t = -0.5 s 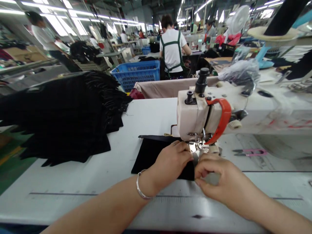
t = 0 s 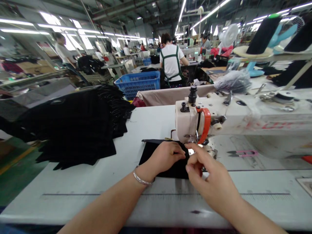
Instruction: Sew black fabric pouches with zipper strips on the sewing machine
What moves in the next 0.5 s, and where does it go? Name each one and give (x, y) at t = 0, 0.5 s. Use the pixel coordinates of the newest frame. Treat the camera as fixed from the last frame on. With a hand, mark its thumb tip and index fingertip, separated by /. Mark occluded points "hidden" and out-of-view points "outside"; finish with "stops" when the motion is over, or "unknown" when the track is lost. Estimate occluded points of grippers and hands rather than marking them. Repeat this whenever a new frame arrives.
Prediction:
left hand: (184, 155)/(186, 157) (184, 167)/(186, 170)
right hand: (189, 167)/(185, 148) (200, 168)/(192, 163)

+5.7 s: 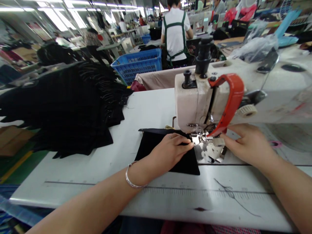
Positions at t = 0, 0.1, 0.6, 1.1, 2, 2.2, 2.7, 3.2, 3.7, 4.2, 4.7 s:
black fabric pouch with zipper strip: (166, 151) (166, 151) (166, 150) (165, 145) (167, 143) (167, 144) (165, 142) (166, 136) (168, 135) (167, 130) (166, 124)
left hand: (187, 151)/(195, 148) (187, 151)/(195, 148) (192, 161)/(192, 150) (196, 175)/(195, 154) (191, 158)/(194, 157) (190, 163)/(196, 160) (189, 162)/(194, 159) (188, 154)/(193, 152) (189, 155)/(195, 155) (189, 148)/(193, 149) (187, 139)/(190, 141)
right hand: (217, 138)/(214, 136) (219, 149)/(213, 143) (205, 151)/(203, 147) (205, 164)/(194, 162) (203, 171)/(196, 168) (201, 171)/(195, 170) (201, 170)/(195, 169) (202, 162)/(193, 158) (206, 161)/(196, 156) (202, 155)/(194, 148) (200, 152)/(193, 146)

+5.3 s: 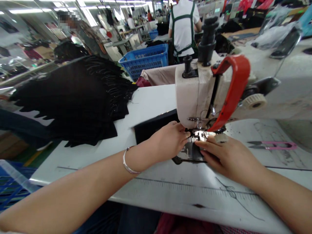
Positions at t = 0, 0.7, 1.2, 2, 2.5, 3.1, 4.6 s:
black fabric pouch with zipper strip: (160, 131) (169, 172) (176, 176) (175, 167) (178, 175) (179, 171) (178, 170)
left hand: (189, 140)/(192, 139) (187, 149)/(193, 140) (191, 158)/(197, 147) (153, 171)/(160, 170) (158, 171)/(166, 172) (180, 199)/(186, 202) (192, 182)/(199, 165)
right hand: (204, 152)/(196, 144) (203, 152)/(195, 144) (206, 154)/(197, 148) (200, 179)/(197, 164) (186, 180)/(186, 174) (210, 226)/(201, 218) outside/(200, 227)

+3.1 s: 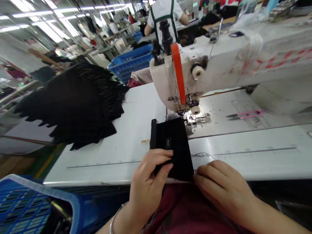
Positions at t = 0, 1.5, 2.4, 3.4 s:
black fabric pouch with zipper strip: (171, 147) (169, 146) (167, 132) (164, 110)
left hand: (172, 165)/(177, 165) (183, 154)/(187, 140) (182, 157)/(187, 151) (178, 128)/(183, 125)
right hand: (200, 182)/(192, 178) (205, 183)/(189, 181) (194, 158)/(186, 161) (187, 129)/(183, 124)

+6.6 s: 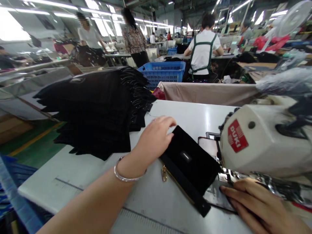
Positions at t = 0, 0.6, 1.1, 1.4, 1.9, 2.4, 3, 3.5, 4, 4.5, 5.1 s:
black fabric pouch with zipper strip: (188, 166) (190, 146) (199, 145) (198, 143) (195, 143) (191, 188) (196, 193) (195, 192) (196, 191) (195, 175) (193, 162)
left hand: (174, 135)/(179, 131) (207, 173)/(225, 170) (212, 172)/(222, 173) (211, 170)/(221, 172) (214, 172)/(220, 172) (217, 181)/(221, 181) (210, 182)/(223, 179) outside/(231, 217) outside/(239, 223) (229, 216)/(234, 202) (221, 190)/(224, 179)

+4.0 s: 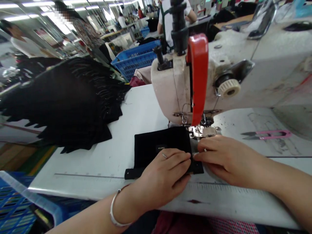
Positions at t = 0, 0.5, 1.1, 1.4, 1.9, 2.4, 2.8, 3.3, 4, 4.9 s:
black fabric pouch with zipper strip: (163, 152) (163, 142) (162, 132) (161, 124) (162, 125) (161, 127) (160, 127) (161, 127) (161, 127) (160, 123)
left hand: (191, 176)/(195, 164) (189, 161)/(193, 151) (187, 147)/(189, 138) (183, 141)/(186, 134) (185, 137)/(186, 133) (189, 141)/(190, 141) (187, 142)/(190, 140) (186, 140)/(190, 141) (186, 141)/(189, 142) (186, 136)/(188, 137)
right hand: (206, 161)/(195, 162) (203, 151)/(190, 144) (204, 144)/(193, 137) (205, 137)/(204, 133) (199, 137)/(199, 135) (201, 135)/(200, 138) (197, 141)/(194, 140) (197, 142)/(194, 139) (196, 145)/(192, 143) (197, 138)/(193, 138)

